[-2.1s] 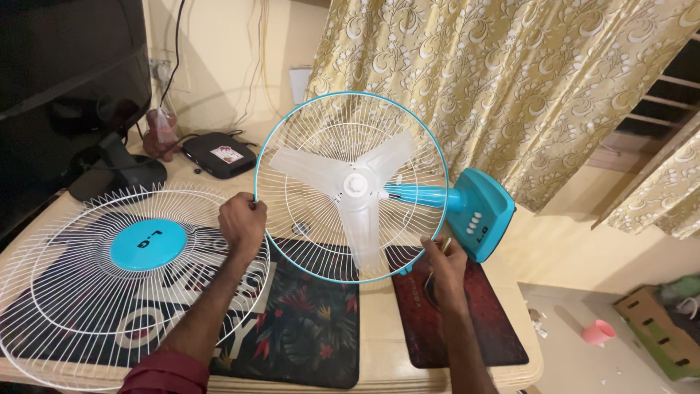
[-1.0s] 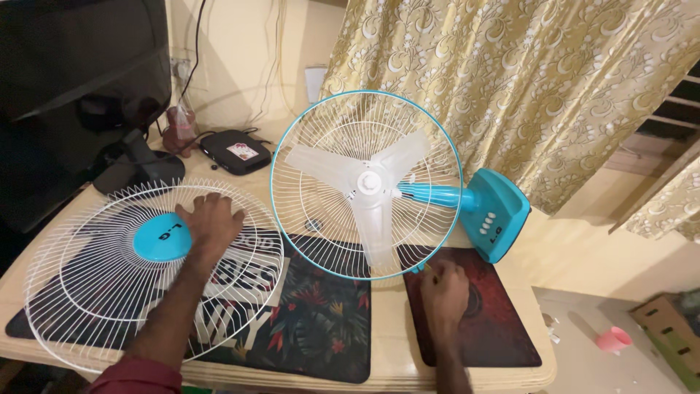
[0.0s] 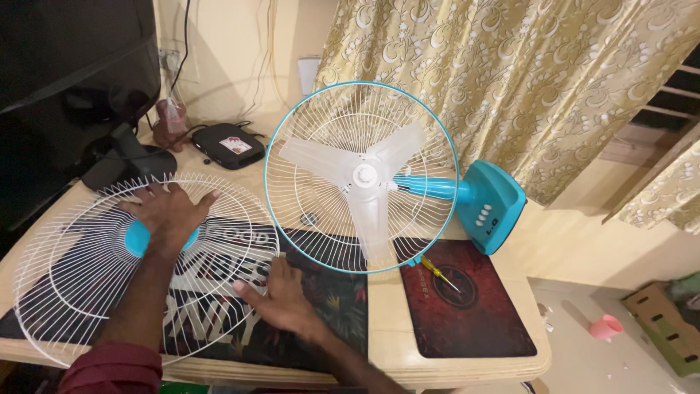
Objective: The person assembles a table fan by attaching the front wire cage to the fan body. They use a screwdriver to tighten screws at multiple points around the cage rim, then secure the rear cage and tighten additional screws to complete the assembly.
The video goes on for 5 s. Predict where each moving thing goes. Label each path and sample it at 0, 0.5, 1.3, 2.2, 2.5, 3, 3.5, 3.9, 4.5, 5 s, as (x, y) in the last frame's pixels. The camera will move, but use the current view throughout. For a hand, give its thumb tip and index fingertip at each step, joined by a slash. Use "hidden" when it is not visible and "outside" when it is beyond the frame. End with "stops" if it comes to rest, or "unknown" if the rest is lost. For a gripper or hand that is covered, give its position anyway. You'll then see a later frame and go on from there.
white wire front fan cage with blue hub: (157, 240) (136, 234) (124, 243) (293, 197) (292, 194) (364, 179) (363, 212) (347, 164) (364, 145) (349, 154)
left hand: (217, 196)/(169, 187) (230, 203)/(193, 188) (241, 179)/(181, 175) (221, 162)/(194, 170) (198, 179)/(203, 207) (218, 136)/(255, 168) (245, 137)/(268, 159) (218, 151)/(228, 170) (260, 160)/(269, 164) (270, 167)/(256, 188)
right hand: (235, 285)/(267, 268) (228, 271)/(252, 247) (243, 271)/(253, 273) (401, 231)/(400, 230) (402, 223)/(404, 230) (474, 188)/(470, 179) (435, 123)/(428, 114) (455, 147)/(476, 137) (467, 161)/(470, 164) (441, 166)/(442, 173)

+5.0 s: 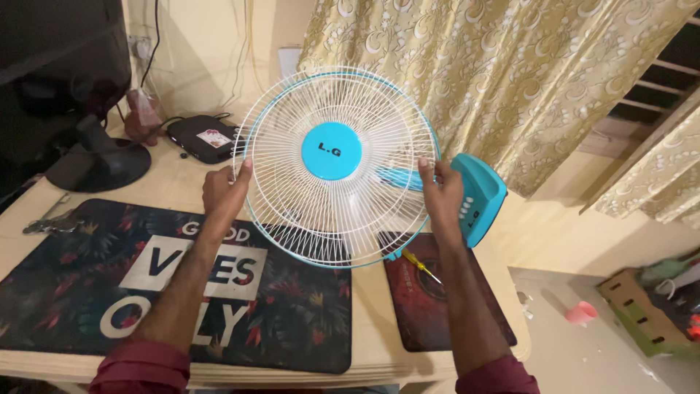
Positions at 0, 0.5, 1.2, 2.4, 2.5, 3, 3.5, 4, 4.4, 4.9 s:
white wire front fan cage with blue hub: (331, 152) (333, 160) (338, 163) stops
left hand: (251, 166)/(237, 187) (253, 167)/(245, 180) (255, 171)/(248, 181) (261, 175)/(249, 191) (260, 173)/(248, 192) (261, 173)/(245, 187) (263, 176)/(247, 185) (254, 172)/(247, 177) (256, 173)/(250, 173) (252, 176)/(238, 172)
right hand: (423, 164)/(424, 171) (423, 174)/(437, 172) (425, 173)/(435, 172) (428, 171)/(440, 169) (427, 173)/(437, 170) (428, 169)/(439, 169) (429, 167)/(439, 168) (425, 173)/(436, 172) (428, 167)/(441, 166) (429, 166)/(441, 163)

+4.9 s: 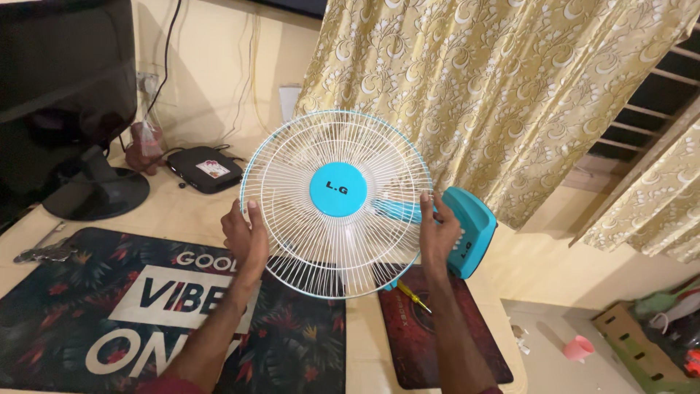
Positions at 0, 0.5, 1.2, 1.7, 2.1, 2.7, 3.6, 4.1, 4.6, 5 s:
left hand: (253, 203)/(239, 198) (256, 202)/(240, 198) (255, 202)/(239, 199) (256, 204)/(239, 201) (250, 205)/(243, 201) (245, 211)/(253, 211) (239, 195)/(249, 203) (245, 182)/(258, 182) (245, 184)/(254, 185) (245, 187)/(255, 187)
right hand: (425, 195)/(436, 193) (418, 212)/(434, 204) (394, 293)/(401, 277) (391, 288)/(399, 275) stops

